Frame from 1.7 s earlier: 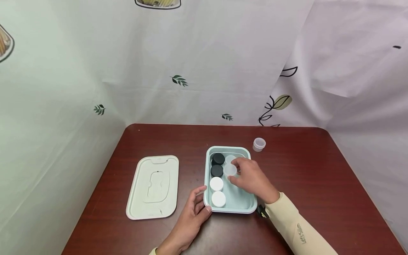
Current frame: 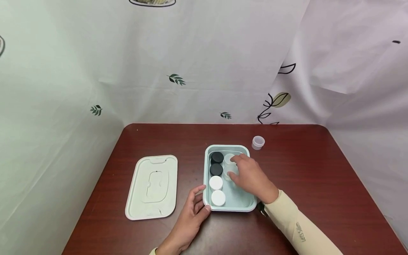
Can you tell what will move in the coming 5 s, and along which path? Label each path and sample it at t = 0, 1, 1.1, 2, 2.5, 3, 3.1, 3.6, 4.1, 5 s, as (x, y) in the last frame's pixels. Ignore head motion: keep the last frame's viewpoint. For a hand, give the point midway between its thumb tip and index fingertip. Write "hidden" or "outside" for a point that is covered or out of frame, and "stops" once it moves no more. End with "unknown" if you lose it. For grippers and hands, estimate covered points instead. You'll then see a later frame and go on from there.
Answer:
small clear plastic jar: (258, 142) (258, 144) (258, 143) (258, 144) (258, 144) (256, 143) (254, 144) (243, 157) (234, 178) (229, 188)
right hand: (228, 169) (256, 138) (258, 138) (257, 142) (259, 142) (256, 141) (254, 142) (242, 158) (231, 181) (227, 190)

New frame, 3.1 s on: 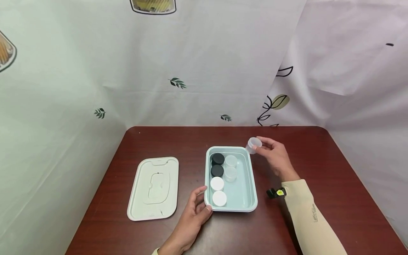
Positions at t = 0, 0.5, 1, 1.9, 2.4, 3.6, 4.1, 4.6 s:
small clear plastic jar: (254, 145) (243, 157) (234, 178) (230, 188) stops
left hand: (206, 198) (206, 199) (206, 198) (206, 199) (207, 199) (134, 197) (119, 203) (122, 205)
right hand: (254, 143) (242, 158) (231, 181) (227, 190) (227, 191) (172, 190) (175, 189) (174, 192)

